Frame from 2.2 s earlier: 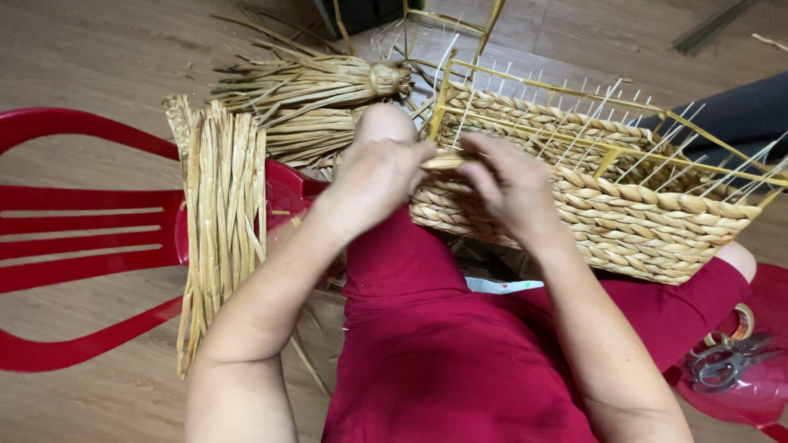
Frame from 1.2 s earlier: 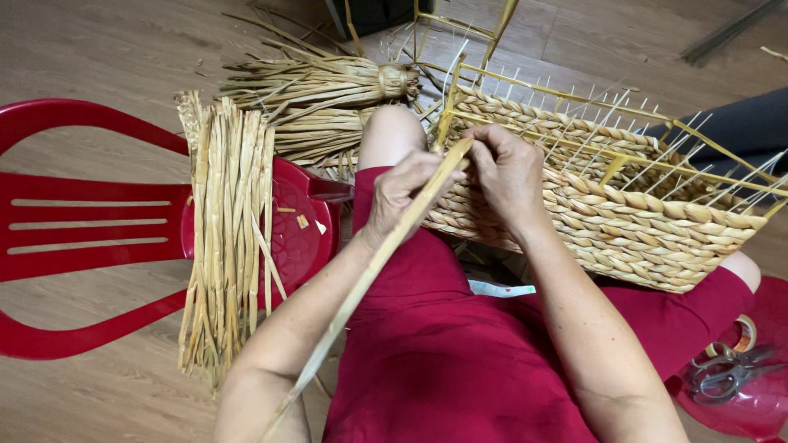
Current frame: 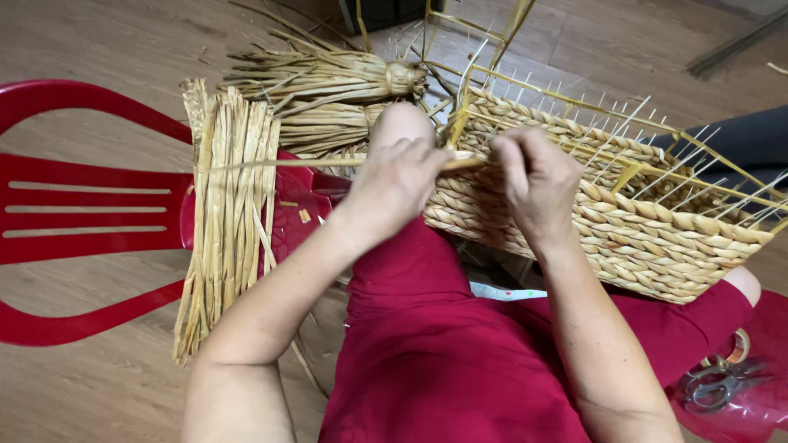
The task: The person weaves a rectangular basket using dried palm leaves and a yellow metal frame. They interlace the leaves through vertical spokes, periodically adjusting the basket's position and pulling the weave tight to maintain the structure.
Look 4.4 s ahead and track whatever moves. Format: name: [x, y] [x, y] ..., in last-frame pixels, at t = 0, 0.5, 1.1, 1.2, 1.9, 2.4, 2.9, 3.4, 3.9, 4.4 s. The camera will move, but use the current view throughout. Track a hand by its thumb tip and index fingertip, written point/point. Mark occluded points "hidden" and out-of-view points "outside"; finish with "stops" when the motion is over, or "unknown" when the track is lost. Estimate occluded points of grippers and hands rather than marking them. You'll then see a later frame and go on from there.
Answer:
woven basket with yellow frame: [601, 209] [597, 210] [599, 210] [600, 209] [602, 207] [600, 206] [596, 208] [588, 203] [573, 203] [569, 196]
dried palm leaf strand: [345, 162] [339, 187] [408, 207] [408, 206] [428, 202] [452, 172] [438, 191] [420, 239] stops
left hand: [438, 174]/[447, 154] [434, 177]/[416, 150] [443, 133]/[457, 117] [448, 132]/[460, 118] [435, 134]/[438, 124] [430, 186]/[433, 187] [444, 203]/[439, 182] [445, 157]/[446, 125] [452, 149]/[448, 133] [458, 162]/[447, 141]
right hand: [490, 142]/[492, 137] [470, 143]/[478, 128] [471, 168]/[463, 137] [468, 165]/[461, 137] [522, 165]/[513, 149] [490, 181]/[471, 184] [472, 183]/[472, 174] [461, 157]/[470, 144] [506, 96]/[499, 84] [474, 137]/[465, 143]

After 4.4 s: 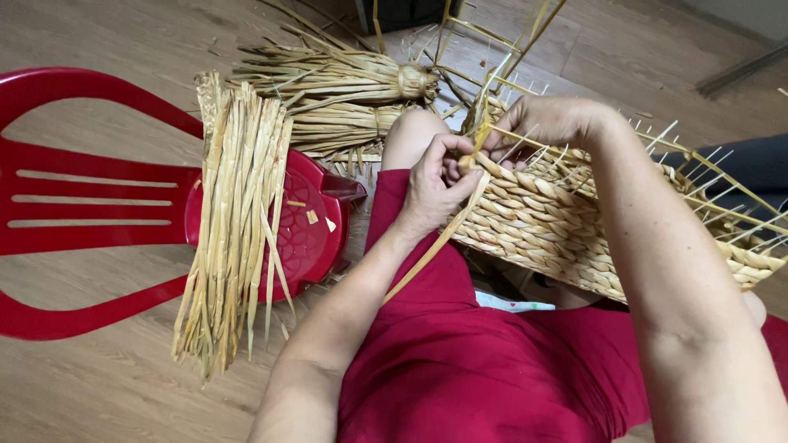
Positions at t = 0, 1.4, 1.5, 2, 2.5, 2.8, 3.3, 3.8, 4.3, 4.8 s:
woven basket with yellow frame: [589, 215] [585, 218] [584, 217] [582, 215] [601, 219] [630, 215] [748, 276] [725, 253] [732, 257] [742, 250]
dried palm leaf strand: [437, 244] [474, 187] [467, 194] [454, 144] [334, 105] [422, 128] [553, 244] [691, 366] outside [761, 330]
left hand: [479, 172]/[469, 150] [481, 185]/[454, 170] [475, 196]/[452, 182] [458, 159]/[456, 152] [464, 158]/[491, 132] [507, 208]/[536, 203] [773, 248]/[781, 215] [738, 218]/[743, 209] [755, 272]/[746, 254] [752, 262]/[751, 247]
right hand: [495, 147]/[484, 152] [499, 169]/[494, 174] [498, 168]/[492, 172] [496, 165]/[492, 169] [534, 163]/[536, 158] [615, 217]/[612, 205] outside [778, 342]/[750, 317] outside [754, 319]/[787, 286]

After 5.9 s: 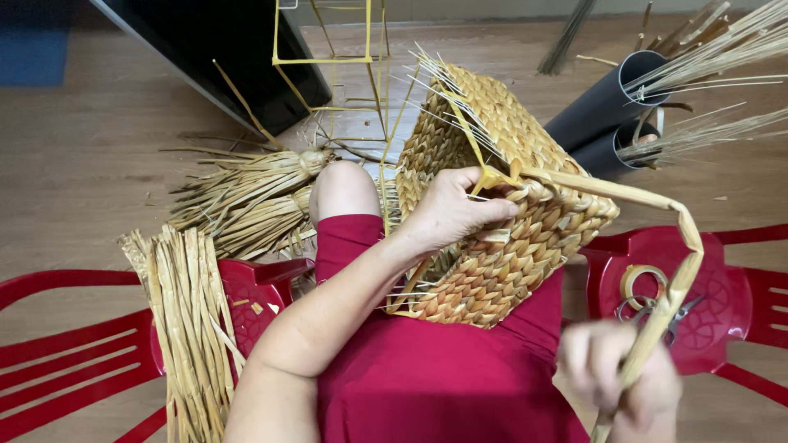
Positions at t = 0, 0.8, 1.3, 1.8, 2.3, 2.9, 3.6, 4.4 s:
dried palm leaf strand: [689, 252] [717, 244] [694, 268] [697, 268] [714, 249] [728, 236] [732, 216] [561, 213]
left hand: [514, 211]/[517, 193] [507, 206]/[515, 194] [509, 204]/[516, 191] [509, 204]/[517, 190] [486, 182]/[513, 192] [486, 180]/[509, 189] [512, 197]/[517, 194] [428, 142]/[428, 131]
right hand: [639, 389]/[618, 389] [549, 238]/[544, 218] [528, 231]/[532, 213] [531, 240]/[529, 219] [524, 223]/[535, 205] [531, 209]/[545, 201] [528, 208]/[540, 203] [531, 232]/[558, 194]

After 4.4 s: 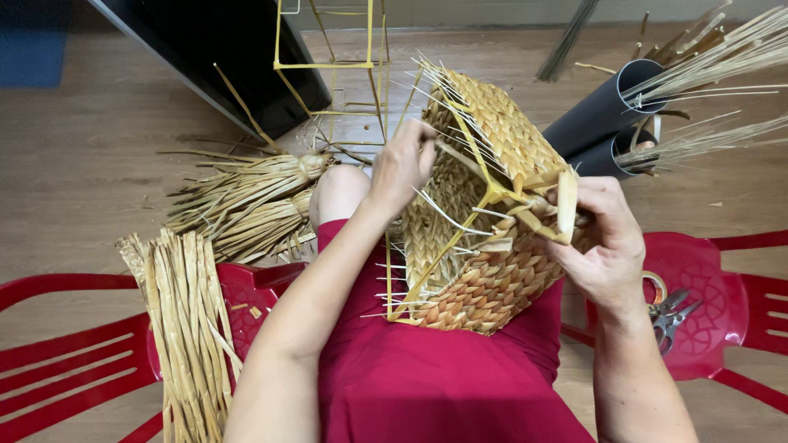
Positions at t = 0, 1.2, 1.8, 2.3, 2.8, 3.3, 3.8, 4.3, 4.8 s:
woven basket with yellow frame: [492, 203] [493, 203] [490, 202] [487, 204] [492, 211] [432, 243] [429, 237] [420, 236] [418, 247]
dried palm leaf strand: [564, 215] [541, 203] [529, 197] [528, 192] hidden hidden hidden hidden hidden
left hand: [432, 143]/[431, 133] [498, 200]/[501, 188] [479, 218]/[481, 213] [466, 265]/[477, 241] [398, 288]/[406, 263] [307, 192]/[319, 162] [312, 189]/[322, 169] [313, 189]/[317, 164] [301, 206]/[300, 182]
right hand: [534, 234]/[562, 196] [528, 225]/[562, 181] [530, 215]/[542, 182] [540, 204]/[540, 178] [577, 160]/[576, 139] [563, 251]/[572, 231] [536, 260]/[546, 241] [491, 252]/[509, 240] [521, 264]/[524, 263]

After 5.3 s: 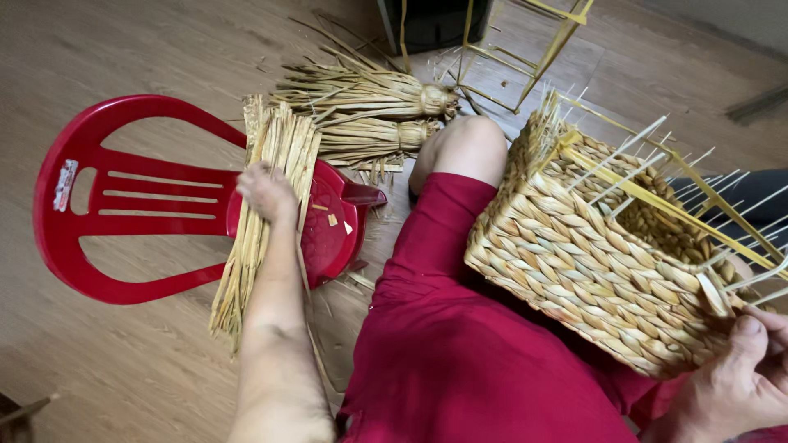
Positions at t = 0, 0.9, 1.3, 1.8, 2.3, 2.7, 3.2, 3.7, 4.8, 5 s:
woven basket with yellow frame: [609, 246] [622, 249] [616, 252] [607, 258] [620, 261] [652, 247] [643, 252] [636, 248] [622, 248] [624, 250]
dried palm leaf strand: hidden hidden hidden [286, 164] [278, 128] [623, 334] [720, 310] [726, 293] [709, 300] [699, 288]
red plastic chair: [203, 203] [232, 205] [245, 214] [248, 205] stops
left hand: [277, 171]/[264, 165] [375, 203]/[385, 170] [395, 177]/[404, 155] [295, 169]/[278, 164] [281, 138]/[285, 138] [604, 337]/[620, 322] [703, 300]/[720, 287] [667, 285]/[680, 274] [644, 246]/[624, 241] [627, 243]/[604, 234]
right hand: [750, 328]/[748, 319] [741, 309]/[747, 307] [735, 307]/[738, 303] [747, 324]/[735, 318] [777, 334]/[779, 328] [675, 354]/[687, 332] outside [747, 313]/[770, 320] [714, 308]/[736, 302] [702, 297]/[730, 302]

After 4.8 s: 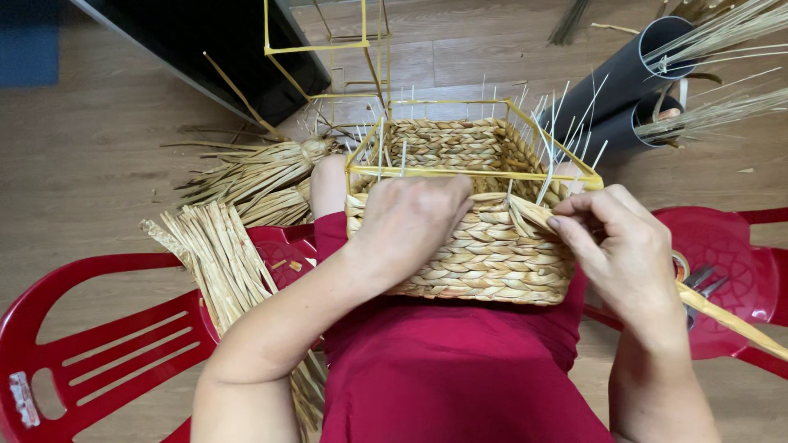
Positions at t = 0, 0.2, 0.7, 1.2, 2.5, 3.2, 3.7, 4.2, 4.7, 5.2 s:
dried palm leaf strand: [542, 215] [527, 210] [502, 205] [596, 225] [585, 219] [585, 245] [627, 183] [685, 183] [602, 224] [628, 234]
left hand: [468, 201]/[452, 205] [450, 207]/[429, 209] [401, 277]/[382, 270] [540, 265]/[551, 240] [544, 212]/[555, 197] [553, 217]/[553, 204] [545, 204]/[537, 191] [556, 203]/[558, 195] [568, 210]/[578, 198] [547, 206]/[552, 178]
right hand: [556, 218]/[567, 204] [543, 213]/[564, 206] [549, 222]/[561, 207] [541, 268]/[541, 241] [608, 235]/[632, 219] [594, 262]/[603, 248] [566, 210]/[570, 196] [563, 202]/[569, 201] [615, 232]/[621, 221] [597, 278]/[605, 256]

